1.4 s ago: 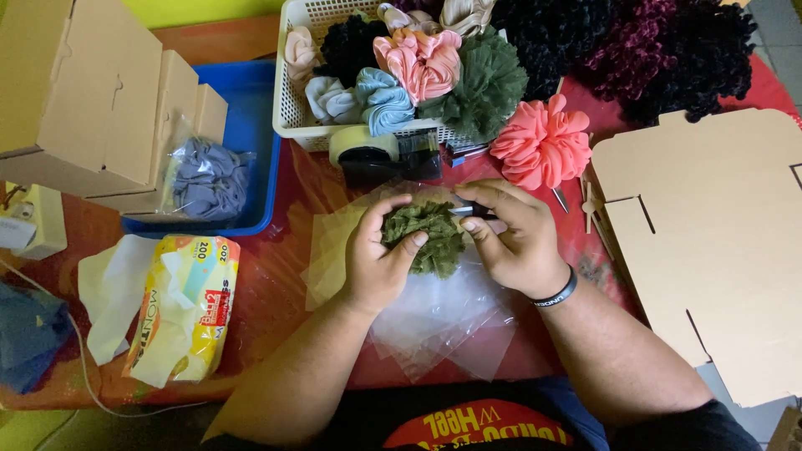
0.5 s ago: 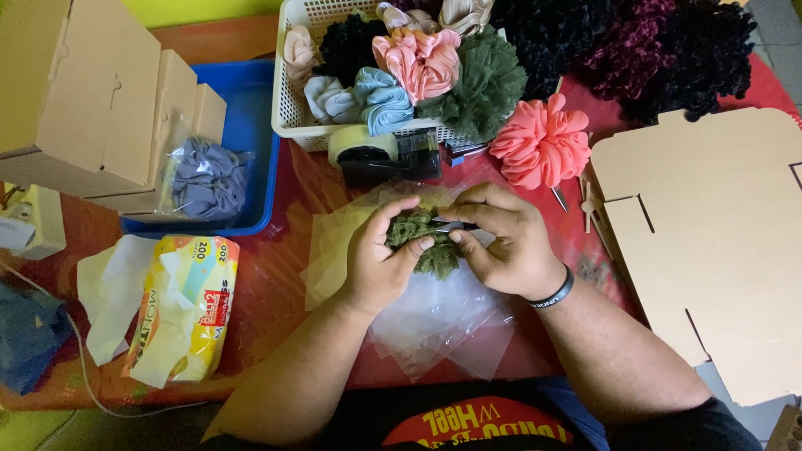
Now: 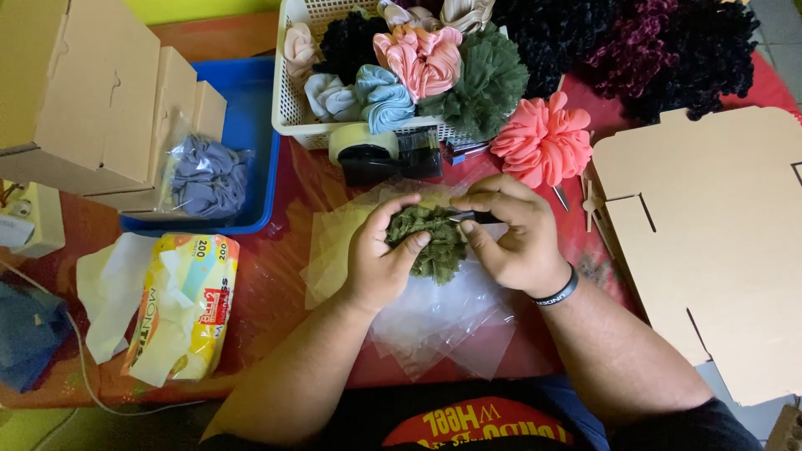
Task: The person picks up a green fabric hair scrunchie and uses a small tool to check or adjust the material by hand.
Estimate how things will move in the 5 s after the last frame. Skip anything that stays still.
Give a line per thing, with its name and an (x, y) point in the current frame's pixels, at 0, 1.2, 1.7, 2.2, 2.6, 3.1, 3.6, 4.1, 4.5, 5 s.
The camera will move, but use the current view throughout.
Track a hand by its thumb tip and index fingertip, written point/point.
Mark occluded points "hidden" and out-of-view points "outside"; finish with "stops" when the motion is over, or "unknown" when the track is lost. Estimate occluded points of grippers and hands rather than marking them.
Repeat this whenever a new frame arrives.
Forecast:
olive green ruffled scrunchie: (429, 241) (424, 243) (430, 241) (426, 235) (433, 214) (431, 215) (434, 224) stops
small black thread snips: (475, 217) (459, 231) (504, 205) (497, 221) (489, 209) (485, 210) (515, 201) (504, 211) (478, 228) (480, 228)
left hand: (425, 232)/(415, 197) (431, 239)/(421, 199) (428, 238)/(418, 199) (418, 229)/(410, 199) (418, 232)/(400, 184) (424, 231)/(414, 197) (415, 229)/(418, 204) stops
right hand: (460, 215)/(456, 205) (455, 232)/(449, 226) (490, 208)/(484, 190) (468, 211)/(471, 225) (458, 208)/(461, 198) (462, 204)/(465, 197) (502, 189)/(493, 183) (482, 207)/(476, 194) (439, 240)/(447, 198) (442, 235)/(447, 198)

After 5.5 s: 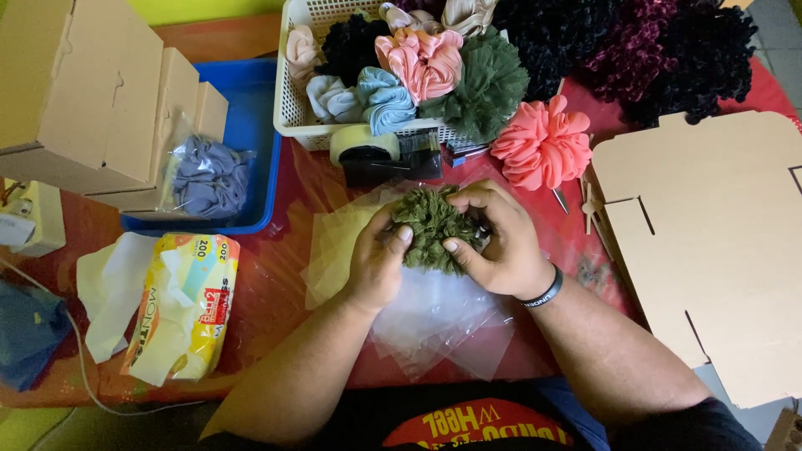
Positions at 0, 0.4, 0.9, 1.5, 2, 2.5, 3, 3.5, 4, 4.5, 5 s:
small black thread snips: (481, 229) (482, 229) (479, 224) (476, 222) (470, 227) (473, 228) (469, 216) (470, 216) (468, 218) (466, 223) (466, 224)
left hand: (414, 228)/(423, 201) (429, 243)/(428, 204) (418, 238)/(422, 203) (424, 232)/(429, 197) (432, 235)/(443, 207) (431, 236)/(423, 209) (425, 233)/(421, 199) (421, 255)/(412, 182) (419, 250)/(418, 190) (411, 255)/(415, 194) (410, 249)/(412, 196)
right hand: (444, 238)/(453, 200) (445, 231)/(455, 198) (458, 218)/(456, 194) (442, 231)/(450, 190) (448, 227)/(448, 200) (440, 234)/(441, 202) (456, 216)/(450, 202) (444, 216)/(450, 188) (441, 217)/(448, 191) (433, 227)/(444, 197) (431, 224)/(445, 207)

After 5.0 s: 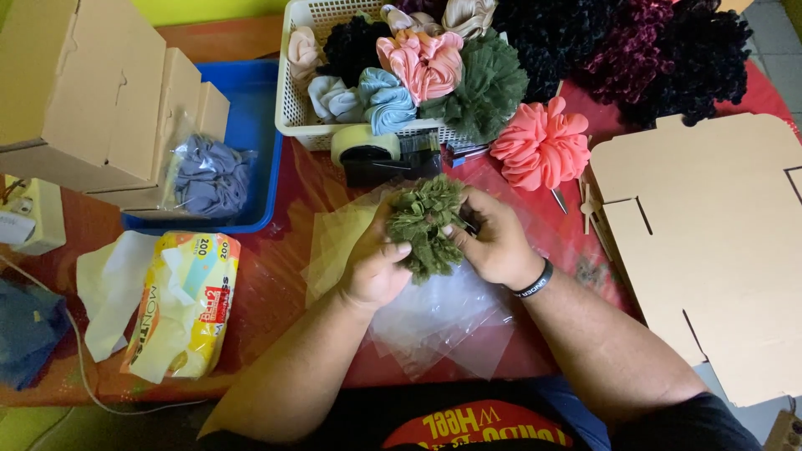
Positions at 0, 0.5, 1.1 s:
left hand: (412, 247)/(413, 195) (412, 221)/(421, 211) (417, 225)/(416, 202)
right hand: (432, 223)/(446, 206) (435, 218)/(440, 216) (453, 219)/(441, 220)

